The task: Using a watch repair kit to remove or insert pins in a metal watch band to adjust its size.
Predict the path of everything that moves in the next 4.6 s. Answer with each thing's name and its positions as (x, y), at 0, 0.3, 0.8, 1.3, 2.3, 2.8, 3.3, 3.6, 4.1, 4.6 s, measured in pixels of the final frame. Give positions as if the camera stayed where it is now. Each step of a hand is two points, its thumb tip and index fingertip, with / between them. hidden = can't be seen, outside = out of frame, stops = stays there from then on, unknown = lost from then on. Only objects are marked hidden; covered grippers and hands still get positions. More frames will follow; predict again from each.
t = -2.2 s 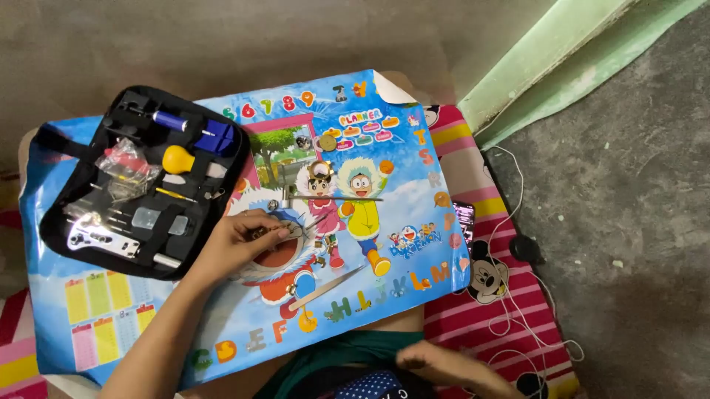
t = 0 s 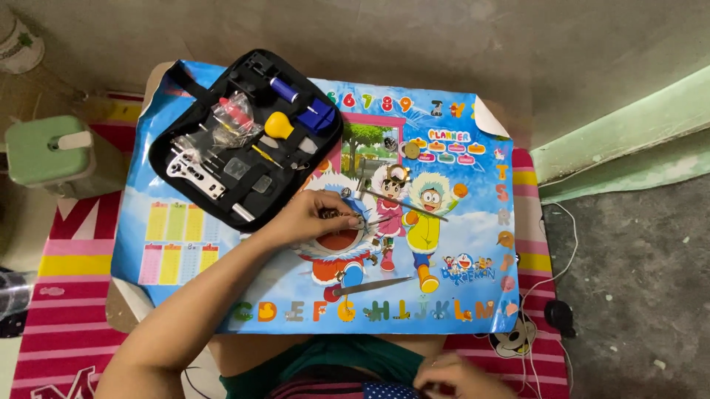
right hand: outside/(411, 389) (405, 303)/(403, 304) (392, 235)/(390, 236) (395, 246)/(388, 243) (398, 243)/(391, 238) (396, 250)/(395, 243) (389, 236)/(384, 235) (379, 237)/(379, 235) (376, 241)/(373, 242) (376, 218)/(367, 216)

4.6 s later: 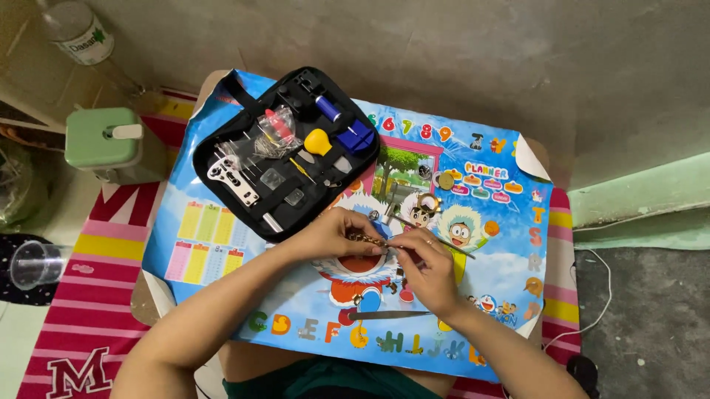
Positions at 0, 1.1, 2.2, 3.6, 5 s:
right hand: (398, 246)/(389, 243) (394, 261)/(392, 257) (402, 241)/(396, 244) (409, 237)/(396, 232) (396, 240)/(386, 245)

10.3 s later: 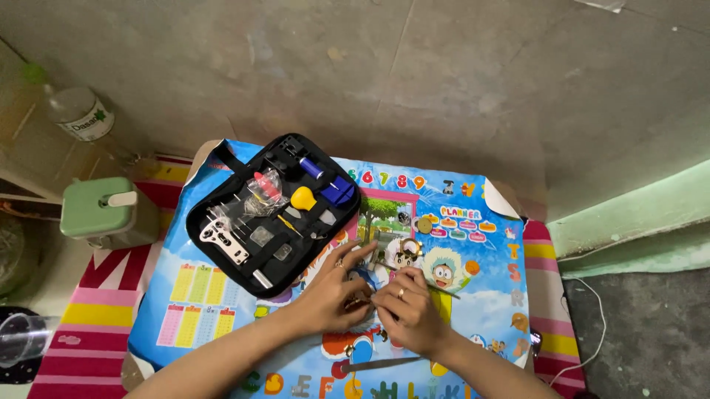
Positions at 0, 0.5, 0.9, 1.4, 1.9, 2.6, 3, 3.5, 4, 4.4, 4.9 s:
small metal hammer: (417, 279) (417, 279) (417, 279) (417, 279) (417, 279) (406, 272) (414, 270) (414, 293) (414, 292) (412, 297) (413, 299)
right hand: (372, 297)/(371, 303) (375, 299)/(372, 305) (376, 301)/(372, 307) (376, 301)/(372, 307) (380, 298)/(373, 307) (409, 277)/(404, 274) (415, 278)/(409, 273) (398, 294)/(398, 295) (401, 294)/(399, 294) (397, 297)/(397, 299) (396, 298)/(394, 300)

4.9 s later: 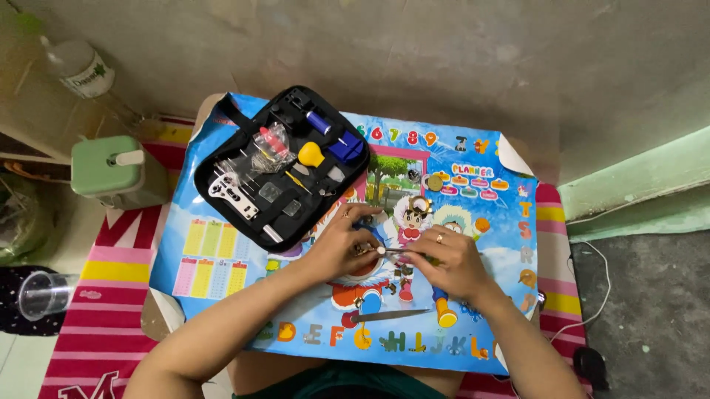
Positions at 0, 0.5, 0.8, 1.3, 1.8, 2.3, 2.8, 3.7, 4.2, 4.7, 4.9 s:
gold metal watch band: (365, 249) (365, 248) (363, 245) (337, 219) (351, 220) (354, 226) (358, 229) (365, 240) (363, 242) (369, 250) (366, 249)
small metal hammer: (422, 253) (420, 252) (426, 235) stops
left hand: (378, 250)/(375, 244) (377, 250)/(374, 244) (380, 246)/(379, 242) (359, 212)/(352, 215) (367, 214)/(362, 217) (379, 220)/(372, 224) (378, 233)/(378, 226) (387, 249)/(385, 244) (382, 252)/(381, 246) (380, 254)/(375, 251) (380, 254)/(372, 250)
right hand: (405, 250)/(403, 252) (406, 250)/(404, 250) (411, 230)/(412, 228) (419, 221)/(416, 220) (372, 251)/(364, 243) (372, 257)/(367, 258) (375, 262)/(372, 264) (395, 245)/(389, 242) (392, 245)/(387, 245) (388, 247)/(381, 251) (394, 243)/(388, 243)

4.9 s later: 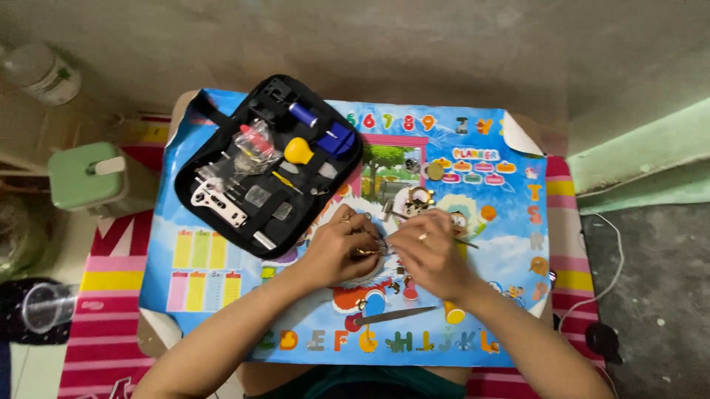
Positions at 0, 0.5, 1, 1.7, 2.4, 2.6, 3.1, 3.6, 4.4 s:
thin metal pin punch: hidden hidden hidden hidden (389, 253) (394, 253) (401, 244) (403, 252) (381, 240)
right hand: (396, 243)/(389, 244) (403, 244)/(400, 247) (408, 252)/(407, 255) (406, 259)/(410, 266) (394, 252)/(385, 251) (399, 252)/(392, 244) (409, 248)/(408, 242) (407, 252)/(412, 250) (391, 249)/(381, 256)

